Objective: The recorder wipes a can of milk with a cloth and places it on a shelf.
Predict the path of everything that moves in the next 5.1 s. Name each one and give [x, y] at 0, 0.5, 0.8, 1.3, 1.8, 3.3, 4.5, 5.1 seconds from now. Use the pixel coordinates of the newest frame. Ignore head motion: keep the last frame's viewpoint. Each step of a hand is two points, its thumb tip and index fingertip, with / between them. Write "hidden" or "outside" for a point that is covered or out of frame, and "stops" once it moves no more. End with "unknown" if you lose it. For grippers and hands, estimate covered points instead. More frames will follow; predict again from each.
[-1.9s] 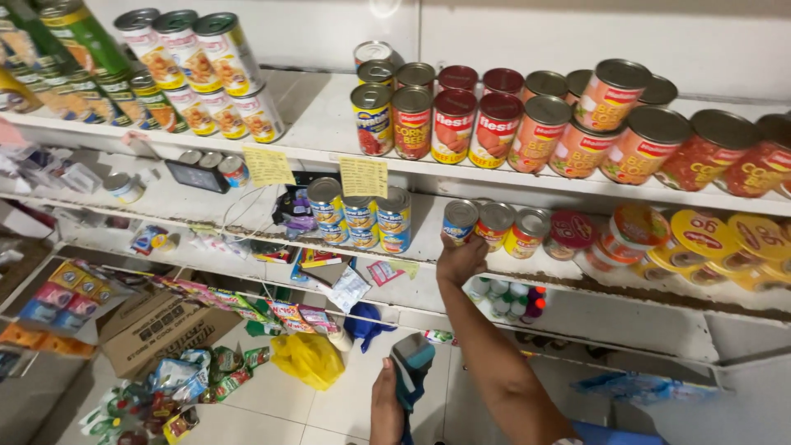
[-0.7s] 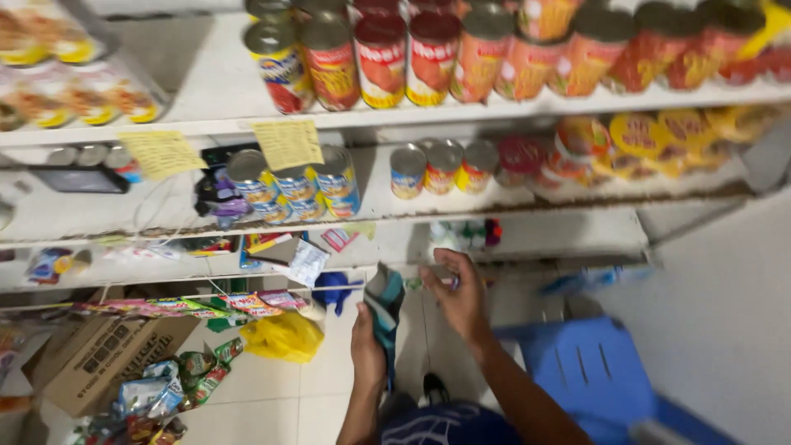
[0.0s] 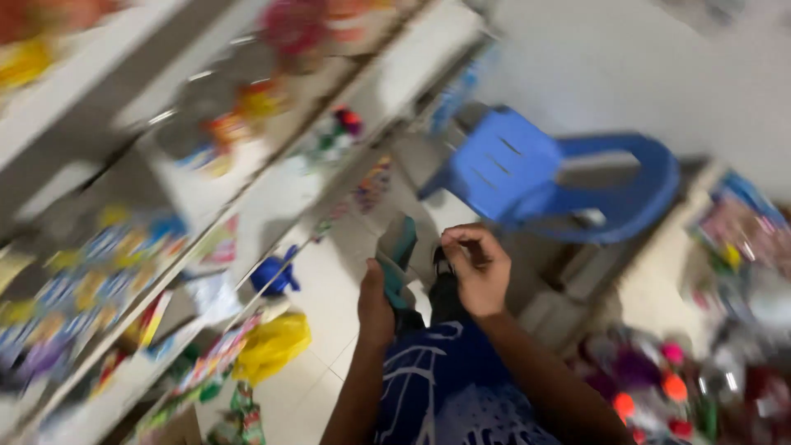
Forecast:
blue Angel milk can: hidden hidden [640, 261] [640, 261] [639, 245] [624, 5] [407, 229] [406, 238]
teal and grey cloth: [397, 260] [514, 158] [575, 125] [664, 151] [671, 161] [545, 81] [434, 276] [441, 297]
left hand: [364, 259]/[394, 265] [505, 135]/[514, 164] [562, 104]/[565, 139] [677, 128]/[661, 160] [684, 140]/[671, 166] [548, 87]/[551, 54] [398, 290]/[349, 241] [435, 296]/[348, 250]
right hand: [443, 242]/[448, 236] [603, 164]/[599, 171] [653, 162]/[663, 163] [642, 229]/[678, 227] [640, 248]/[660, 249] [601, 57]/outside [455, 275]/[380, 216] [457, 283]/[370, 206]

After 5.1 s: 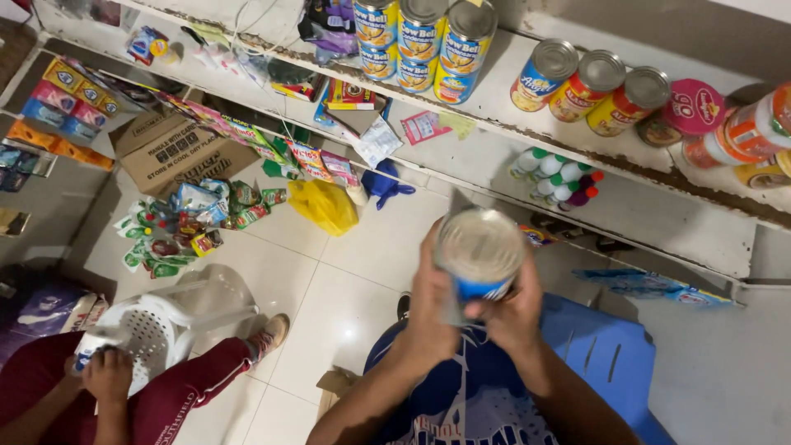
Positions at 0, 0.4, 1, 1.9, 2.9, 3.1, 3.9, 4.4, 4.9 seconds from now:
blue Angel milk can: [480, 260] [482, 281] [491, 283] [487, 260] [480, 252] [499, 246] [473, 259] [496, 249] [472, 257]
teal and grey cloth: [447, 297] [452, 257] [465, 270] [469, 284] [466, 283] [479, 290] [463, 290] [473, 297] [460, 290]
left hand: [456, 283]/[458, 210] [437, 263]/[472, 214] [454, 268]/[484, 215] [450, 251]/[467, 199] [446, 250]/[458, 198] [469, 259]/[464, 201] [435, 256]/[441, 198] [459, 271]/[466, 211] [441, 264]/[442, 202]
right hand: [454, 316]/[494, 223] [474, 331]/[487, 254] [474, 332]/[501, 258] [487, 284]/[499, 223] [491, 282]/[509, 217] [509, 272]/[526, 211] [485, 286]/[493, 220] [514, 272]/[519, 210] [489, 279]/[497, 220]

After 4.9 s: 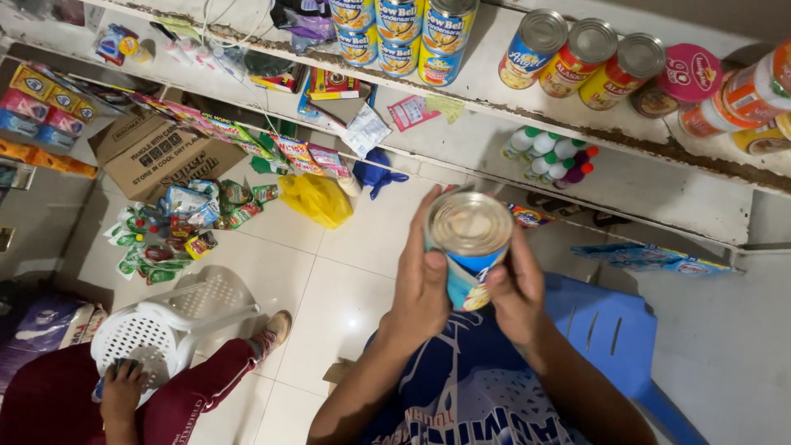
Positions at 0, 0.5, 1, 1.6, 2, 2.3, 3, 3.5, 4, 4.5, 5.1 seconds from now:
blue Angel milk can: [470, 244] [467, 254] [482, 245] [513, 231] [493, 264] [503, 269] [515, 273] [513, 272] [509, 274] [509, 264] [500, 273]
teal and grey cloth: [455, 281] [451, 278] [461, 273] [471, 265] [466, 237] [471, 250] [489, 239] [497, 234] [482, 240] [473, 242] [460, 251]
left hand: [434, 254]/[437, 185] [425, 250]/[450, 204] [439, 244]/[446, 188] [447, 260]/[470, 200] [465, 253]/[487, 230] [481, 261]/[496, 233] [502, 291]/[518, 247] [499, 283]/[517, 242] [480, 279]/[506, 256] [469, 270]/[502, 248] [458, 259]/[487, 229]
right hand: [487, 268]/[497, 204] [476, 276]/[490, 215] [498, 264]/[505, 201] [549, 250]/[532, 201] [482, 278]/[488, 213] [498, 285]/[504, 218] [507, 288]/[514, 220] [508, 283]/[520, 220] [510, 286]/[518, 224] [517, 278]/[528, 224] [509, 294]/[517, 232]

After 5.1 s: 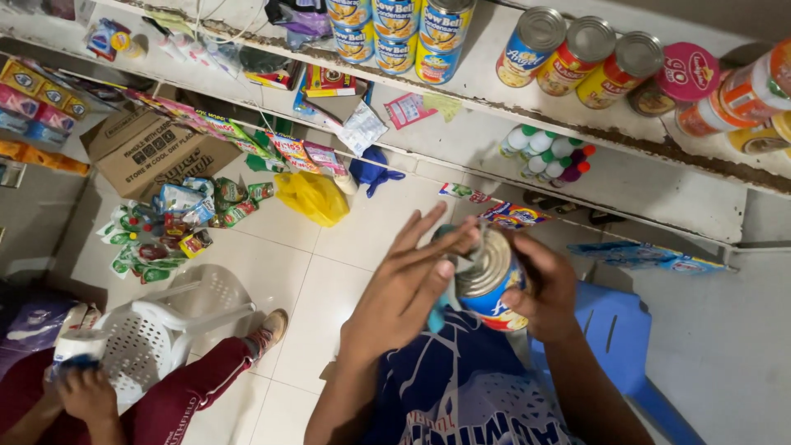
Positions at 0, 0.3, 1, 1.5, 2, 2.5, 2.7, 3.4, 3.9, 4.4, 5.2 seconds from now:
teal and grey cloth: [451, 257] [469, 242] [468, 239] [471, 235] [485, 240] [467, 245] [466, 242] [458, 255] [449, 259] [473, 236] [459, 234]
left hand: [449, 265]/[478, 235] [466, 282]/[494, 252] [470, 276]/[492, 246] [480, 278]/[501, 245] [479, 286]/[503, 250] [463, 278]/[485, 255] [468, 274]/[485, 244] [454, 268]/[477, 239] [445, 260]/[460, 230] [462, 286]/[485, 247] [462, 278]/[479, 238]
right hand: [502, 300]/[508, 238] [505, 296]/[521, 236] [509, 298]/[504, 235] [515, 293]/[511, 233] [505, 288]/[517, 232] [497, 294]/[508, 232] [483, 287]/[489, 234] [495, 293]/[495, 228] [491, 295]/[495, 232] [492, 284]/[502, 229] [486, 286]/[493, 227]

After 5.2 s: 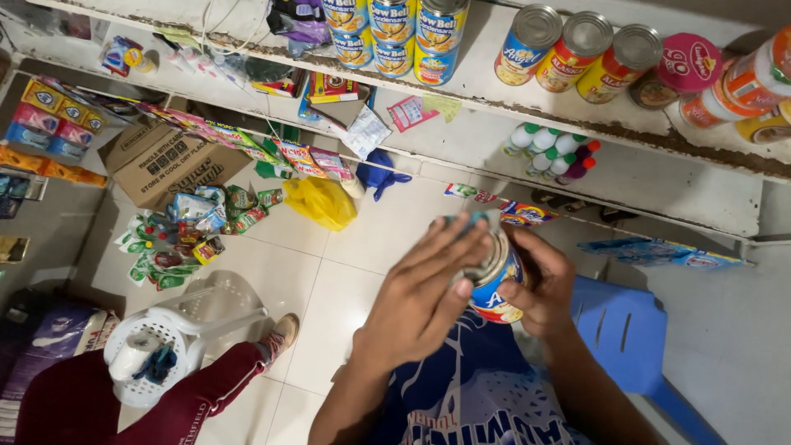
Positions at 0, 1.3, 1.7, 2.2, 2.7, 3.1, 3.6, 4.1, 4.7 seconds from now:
blue Angel milk can: [496, 274] [501, 270] [500, 268] [501, 272] [500, 273] [502, 272] [497, 272] [506, 254] [512, 243]
teal and grey cloth: [467, 237] [484, 222] [476, 235] [495, 232] [490, 234] [494, 239] [474, 248] [473, 252] [482, 268]
left hand: [470, 281]/[488, 241] [488, 272]/[505, 234] [487, 271]/[503, 236] [488, 278]/[508, 240] [468, 280]/[499, 255] [465, 287]/[504, 256] [449, 256]/[500, 229] [461, 260]/[480, 197] [484, 280]/[468, 190]
right hand: [500, 291]/[507, 231] [503, 287]/[513, 224] [500, 283]/[511, 225] [506, 282]/[525, 229] [508, 290]/[527, 230] [508, 288]/[518, 225] [507, 290]/[522, 230] [521, 287]/[535, 223] [521, 277]/[547, 211]

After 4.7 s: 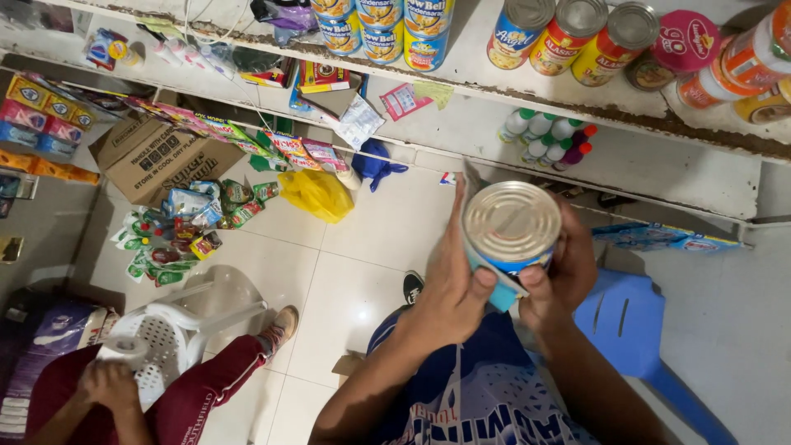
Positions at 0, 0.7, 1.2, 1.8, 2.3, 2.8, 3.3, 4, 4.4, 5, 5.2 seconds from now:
blue Angel milk can: [512, 235] [482, 255] [475, 255] [501, 235] [499, 234] [532, 237] [523, 245] [512, 245] [517, 246] [479, 266] [501, 238]
teal and grey cloth: [482, 262] [443, 248] [472, 200] [466, 285] [454, 265] [458, 243] [448, 233] [439, 263] [443, 260] [438, 249] [449, 258]
left hand: [484, 275]/[466, 182] [408, 254]/[457, 187] [427, 225]/[445, 187] [450, 271]/[472, 189] [454, 264]/[473, 203] [425, 236]/[460, 231] [419, 220]/[456, 215] [416, 250]/[446, 244] [420, 240]/[443, 265] [432, 258]/[460, 194] [452, 274]/[470, 196]
right hand: [522, 269]/[547, 200] [432, 311]/[508, 209] [435, 297]/[498, 209] [460, 276]/[521, 202] [457, 270]/[519, 202] [467, 272]/[558, 205] [503, 274]/[581, 217] [472, 280]/[552, 211] [497, 276]/[575, 217] [435, 303]/[495, 226] [461, 272]/[522, 204]

